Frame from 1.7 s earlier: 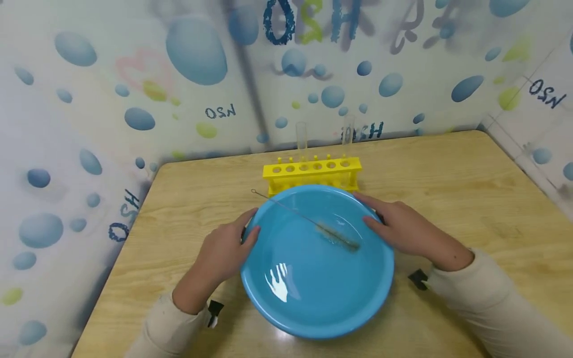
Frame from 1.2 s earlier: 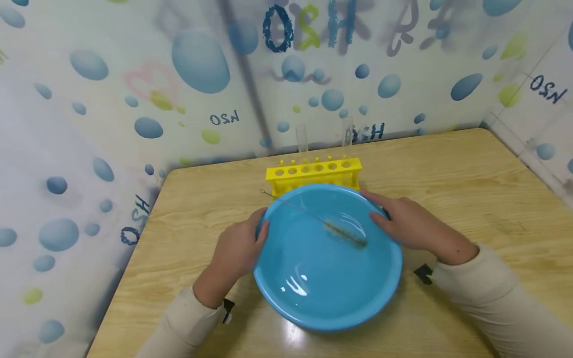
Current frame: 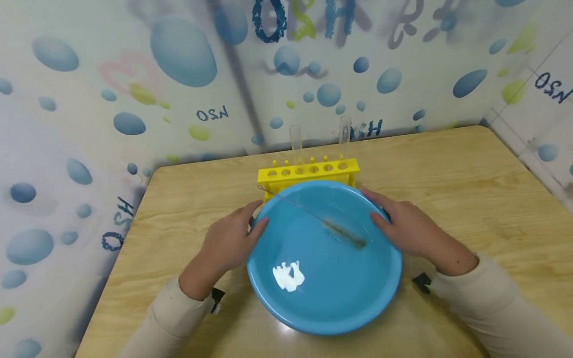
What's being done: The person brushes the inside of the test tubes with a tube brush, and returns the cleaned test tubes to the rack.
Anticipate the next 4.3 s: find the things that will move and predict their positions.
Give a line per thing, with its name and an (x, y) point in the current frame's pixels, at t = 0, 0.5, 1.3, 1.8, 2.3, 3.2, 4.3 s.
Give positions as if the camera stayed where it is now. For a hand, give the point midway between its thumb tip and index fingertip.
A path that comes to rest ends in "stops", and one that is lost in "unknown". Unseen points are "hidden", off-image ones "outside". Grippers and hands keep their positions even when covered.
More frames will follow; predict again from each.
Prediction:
wire test tube brush: (320, 219) (320, 219) (311, 219) (311, 223) (312, 224) (297, 234) (275, 200)
clear glass test tube: (344, 144) (344, 144) (345, 143) (351, 128) (396, 136) (384, 200) (378, 205)
left hand: (259, 210) (260, 189) (263, 192) (262, 199) (258, 203) (239, 225) (196, 199)
right hand: (360, 203) (361, 193) (335, 153) (341, 140) (376, 156) (373, 201) (378, 210)

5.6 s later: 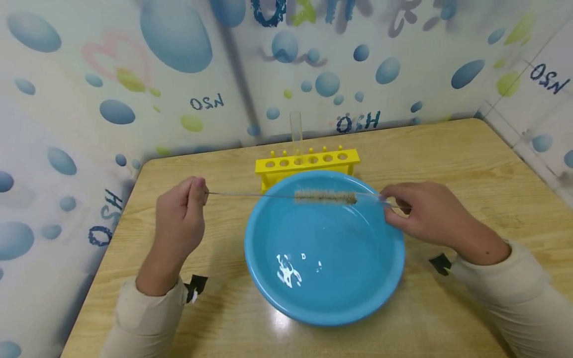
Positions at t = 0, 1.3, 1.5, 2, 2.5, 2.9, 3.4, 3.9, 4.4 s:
wire test tube brush: (285, 196) (293, 201) (293, 197) (294, 215) (296, 220) (300, 226) (306, 224) (311, 226) (318, 225)
left hand: (198, 193) (204, 201) (206, 194) (218, 227) (220, 232) (227, 246) (230, 236) (237, 246) (242, 239)
right hand: (377, 205) (368, 204) (368, 204) (363, 209) stops

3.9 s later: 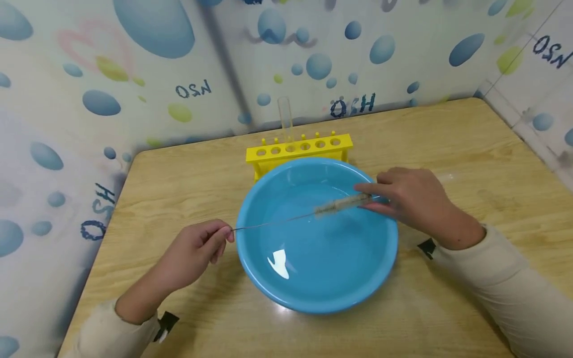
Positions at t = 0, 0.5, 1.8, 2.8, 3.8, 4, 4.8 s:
wire test tube brush: (303, 216) (309, 215) (316, 220) (330, 213) (340, 210) (341, 214) (342, 209)
clear glass test tube: (382, 197) (380, 197) (366, 209) (360, 210) (351, 210) (352, 214) (353, 208)
left hand: (227, 238) (231, 232) (242, 239) (255, 227) (272, 222) (276, 227) (272, 224)
right hand: (356, 201) (357, 200) (347, 209) (339, 206) (332, 212) (331, 215) (328, 204)

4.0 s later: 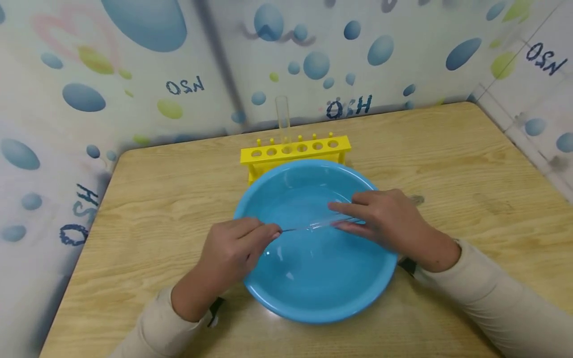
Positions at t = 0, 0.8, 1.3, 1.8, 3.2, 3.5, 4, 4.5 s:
clear glass test tube: (352, 218) (354, 212) (353, 215) (352, 216) (354, 213) (361, 208) (365, 208) (366, 208)
left hand: (274, 233) (269, 229) (269, 236) (268, 247) (260, 241) (260, 238) (252, 241) (250, 240)
right hand: (331, 219) (328, 209) (328, 215) (331, 216) (338, 209) stops

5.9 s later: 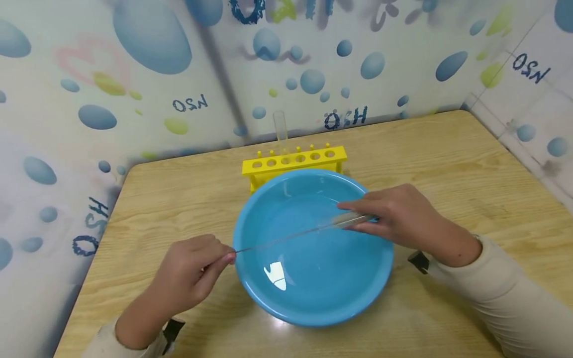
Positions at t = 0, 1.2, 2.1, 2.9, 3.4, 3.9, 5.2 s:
wire test tube brush: (306, 232) (294, 231) (286, 237) (274, 237) (271, 237) (273, 236) (287, 239)
clear glass test tube: (363, 217) (364, 213) (364, 213) (373, 210) (374, 205) (376, 206) (364, 213)
left hand: (231, 260) (216, 265) (202, 273) (191, 263) (187, 272) (191, 267) (206, 268)
right hand: (342, 220) (345, 214) (348, 215) (349, 216) (351, 212) (354, 211) (348, 215)

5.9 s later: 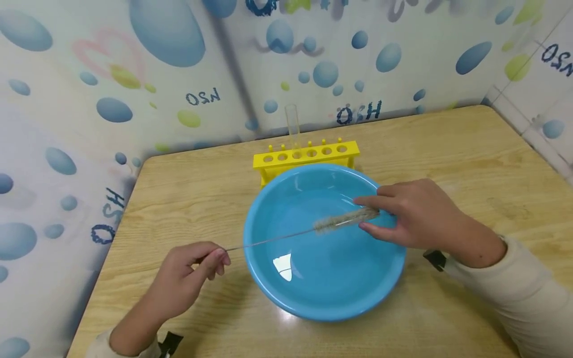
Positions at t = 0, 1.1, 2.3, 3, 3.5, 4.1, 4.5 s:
wire test tube brush: (302, 232) (314, 229) (336, 228) (348, 229) (356, 225) stops
clear glass test tube: (377, 212) (372, 214) (370, 218) (370, 223) stops
left hand: (221, 259) (236, 253) (262, 259) (275, 253) (287, 258) (293, 252) (282, 256)
right hand: (352, 216) (353, 219) (350, 219) (347, 228) (347, 226) stops

